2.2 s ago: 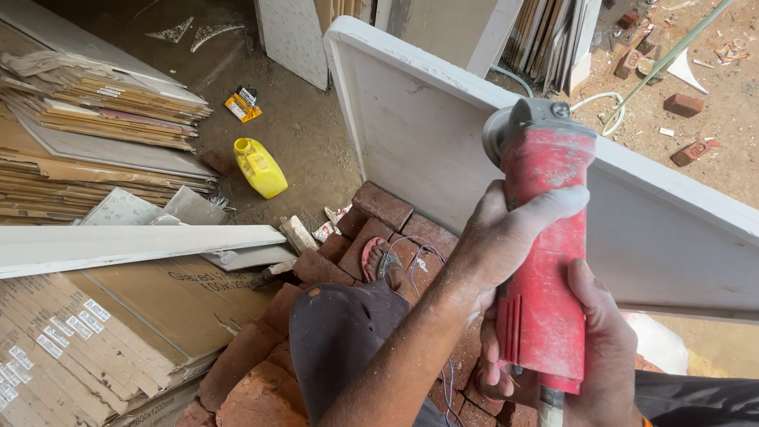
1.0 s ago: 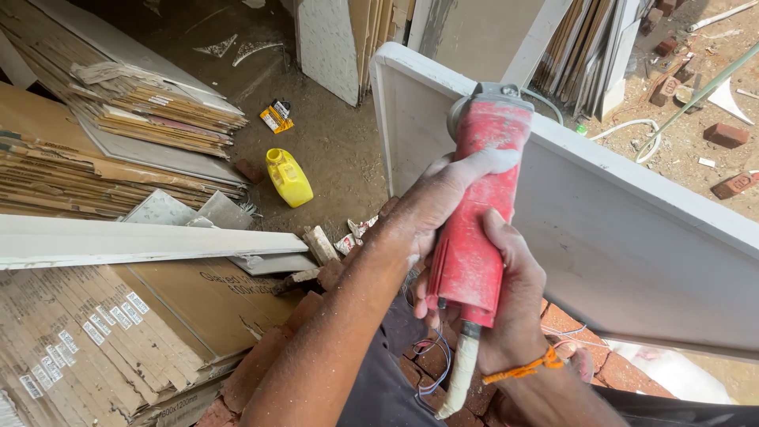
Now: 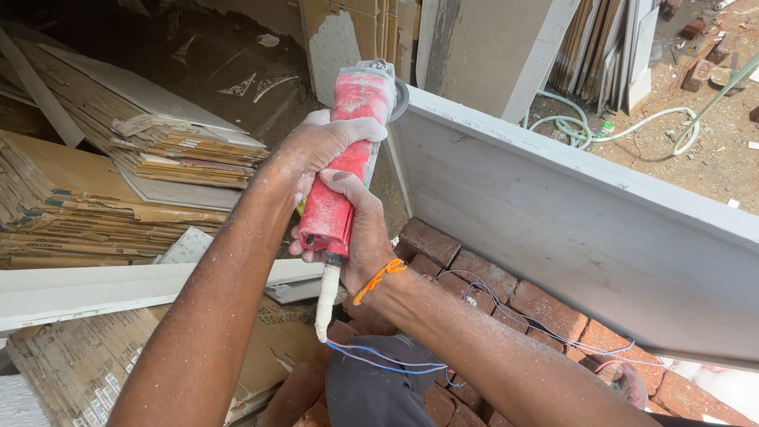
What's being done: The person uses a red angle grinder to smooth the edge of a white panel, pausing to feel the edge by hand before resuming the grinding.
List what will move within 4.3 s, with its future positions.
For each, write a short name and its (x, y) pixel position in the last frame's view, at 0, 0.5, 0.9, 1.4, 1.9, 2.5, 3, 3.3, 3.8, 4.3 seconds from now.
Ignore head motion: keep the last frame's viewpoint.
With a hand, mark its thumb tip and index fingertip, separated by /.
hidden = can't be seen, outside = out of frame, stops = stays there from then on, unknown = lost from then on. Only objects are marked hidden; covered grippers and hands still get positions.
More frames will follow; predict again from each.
red angle grinder: (347, 157) (359, 161) (376, 166) (426, 185) (567, 253) (620, 271) (631, 280) (628, 273) (592, 244) (596, 250)
left hand: (378, 128)/(369, 132) (393, 149)/(363, 128) (410, 152)/(379, 127) (464, 175)/(417, 140) (625, 244)/(531, 191) (664, 232)/(651, 224) (675, 240)/(664, 221) (671, 233)/(654, 219) (622, 192)/(619, 187) (627, 201)/(620, 202)
right hand: (330, 173)/(307, 194) (347, 178)/(318, 189) (364, 182)/(332, 191) (418, 207)/(380, 211) (570, 287)/(512, 294) (658, 304)/(586, 309) (681, 307)/(589, 324) (678, 302)/(585, 320) (633, 261)/(553, 289) (640, 265)/(550, 313)

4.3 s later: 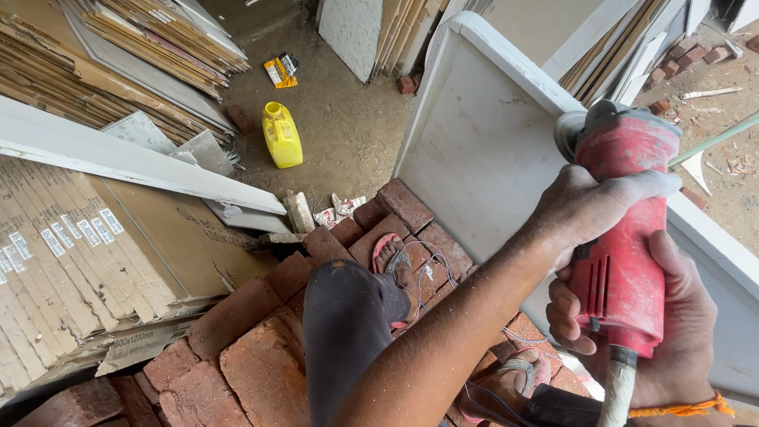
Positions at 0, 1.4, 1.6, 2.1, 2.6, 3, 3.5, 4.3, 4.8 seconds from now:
red angle grinder: (623, 221) (557, 159) (513, 126) (633, 250) (592, 215) (552, 186) (550, 186) (542, 183) (534, 179)
left hand: (666, 185)/(642, 194) (586, 113)/(575, 129) (540, 77)/(533, 103) (694, 222)/(673, 220) (641, 184)/(618, 193) (587, 147)/(568, 169) (590, 149)/(565, 170) (592, 145)/(562, 169) (583, 144)/(551, 167)
right hand: (668, 234)/(569, 262) (588, 158)/(516, 174) (538, 121)/(475, 150) (668, 271)/(580, 277) (623, 224)/(548, 233) (572, 193)/(508, 212) (570, 191)/(503, 206) (565, 187)/(497, 196) (558, 184)/(493, 192)

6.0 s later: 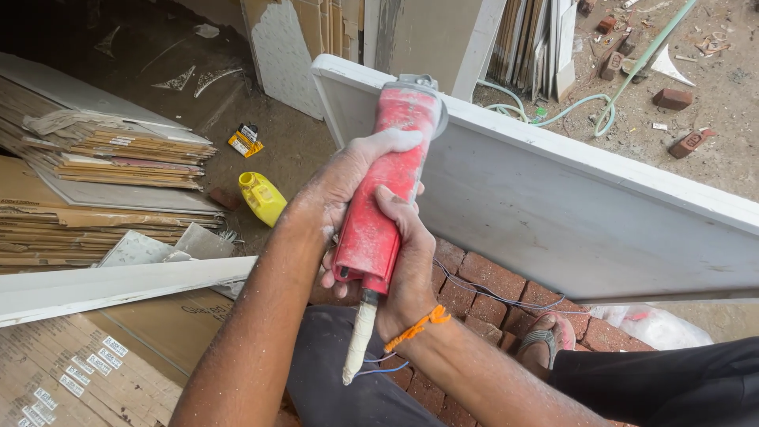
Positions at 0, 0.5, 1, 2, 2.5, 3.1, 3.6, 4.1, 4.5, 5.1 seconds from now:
red angle grinder: (387, 180) (395, 188) (394, 192) (409, 187) (418, 196) (413, 196) (446, 217) (394, 197) (387, 191) (425, 212)
left hand: (411, 135)/(415, 162) (422, 141)/(423, 170) (419, 149)/(420, 176) (434, 145)/(434, 170) (446, 156)/(445, 183) (440, 154)/(437, 182) (481, 173)/(474, 199) (421, 156)/(421, 184) (413, 147)/(414, 173) (456, 172)/(451, 201)
right hand: (388, 188)/(343, 216) (393, 198)/(348, 227) (392, 207)/(346, 233) (407, 201)/(366, 225) (418, 213)/(372, 233) (412, 215)/(372, 233) (443, 235)/(390, 255) (389, 215)/(347, 242) (386, 209)/(341, 236) (422, 231)/(370, 256)

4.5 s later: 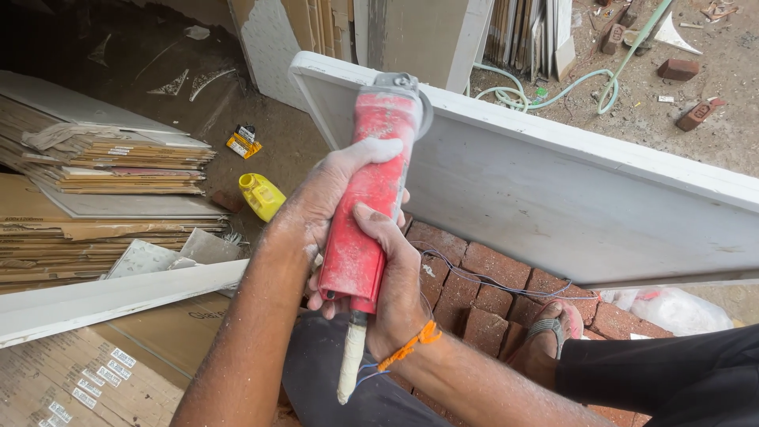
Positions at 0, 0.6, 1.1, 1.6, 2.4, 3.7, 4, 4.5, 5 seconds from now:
red angle grinder: (370, 190) (409, 209) (371, 186) (372, 183) (386, 192) (479, 233) (427, 206) (435, 213) (436, 206)
left hand: (392, 143)/(398, 169) (437, 165)/(437, 195) (388, 142)/(393, 166) (390, 140)/(395, 163) (407, 151)/(411, 174) (518, 189)/(506, 219) (457, 162)/(452, 190) (462, 171)/(457, 196) (462, 163)/(459, 192)
right hand: (368, 208)/(326, 239) (406, 228)/(357, 257) (367, 203)/(334, 236) (368, 200)/(335, 236) (382, 213)/(342, 244) (477, 255)/(420, 275) (423, 228)/(378, 256) (433, 235)/(388, 263) (436, 232)/(392, 257)

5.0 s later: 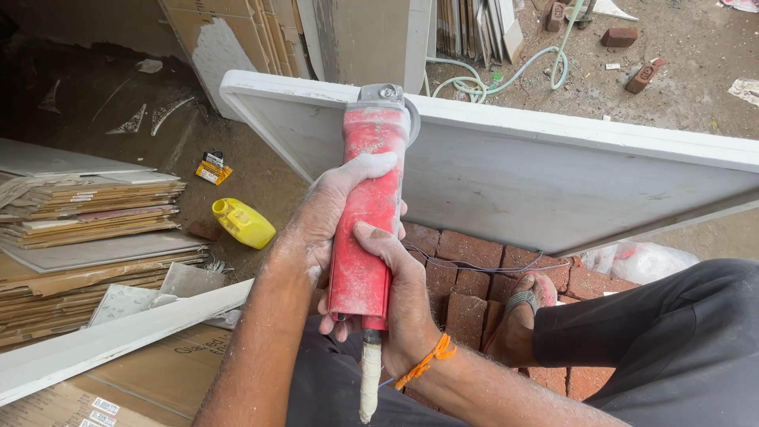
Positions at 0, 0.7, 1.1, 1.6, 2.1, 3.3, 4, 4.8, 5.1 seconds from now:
red angle grinder: (369, 202) (417, 211) (459, 218) (474, 221) (472, 222) (500, 228) (459, 204) (457, 200) (596, 223)
left hand: (385, 158)/(394, 185) (435, 167)/(437, 196) (485, 177)/(483, 204) (501, 181)/(495, 206) (501, 183)/(493, 208) (530, 182)/(521, 207) (481, 156)/(477, 183) (473, 150)/(466, 175) (644, 180)/(618, 199)
right hand: (369, 227)/(335, 257) (413, 235)/(373, 264) (456, 244)/(410, 266) (473, 249)/(426, 266) (475, 249)/(430, 266) (508, 248)/(458, 274) (466, 219)/(434, 237) (467, 212)/(431, 234) (613, 233)/(541, 253)

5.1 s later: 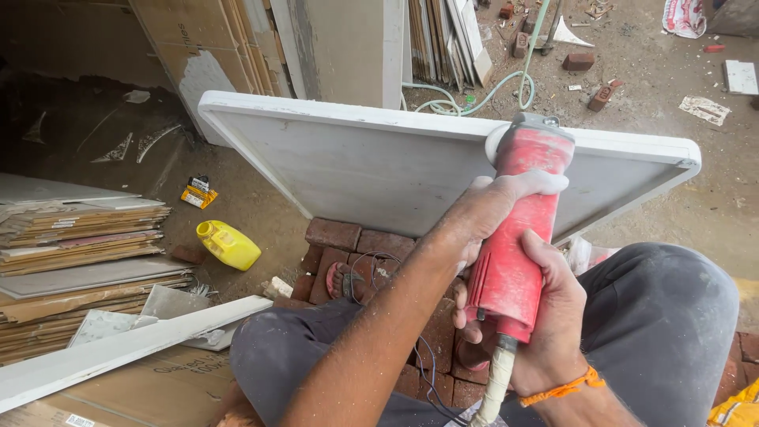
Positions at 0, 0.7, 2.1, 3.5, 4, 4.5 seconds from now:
red angle grinder: (519, 223) (453, 208) (423, 207) (460, 215) (449, 216) (409, 205)
left hand: (558, 182)/(545, 201) (479, 164)/(473, 188) (445, 162)/(446, 188) (486, 174)/(481, 202) (469, 175)/(467, 202) (425, 162)/(429, 190)
right hand: (527, 231)/(468, 253) (464, 220)/(414, 247) (431, 220)/(398, 241) (465, 233)/(421, 254) (452, 235)/(412, 261) (419, 220)/(383, 249)

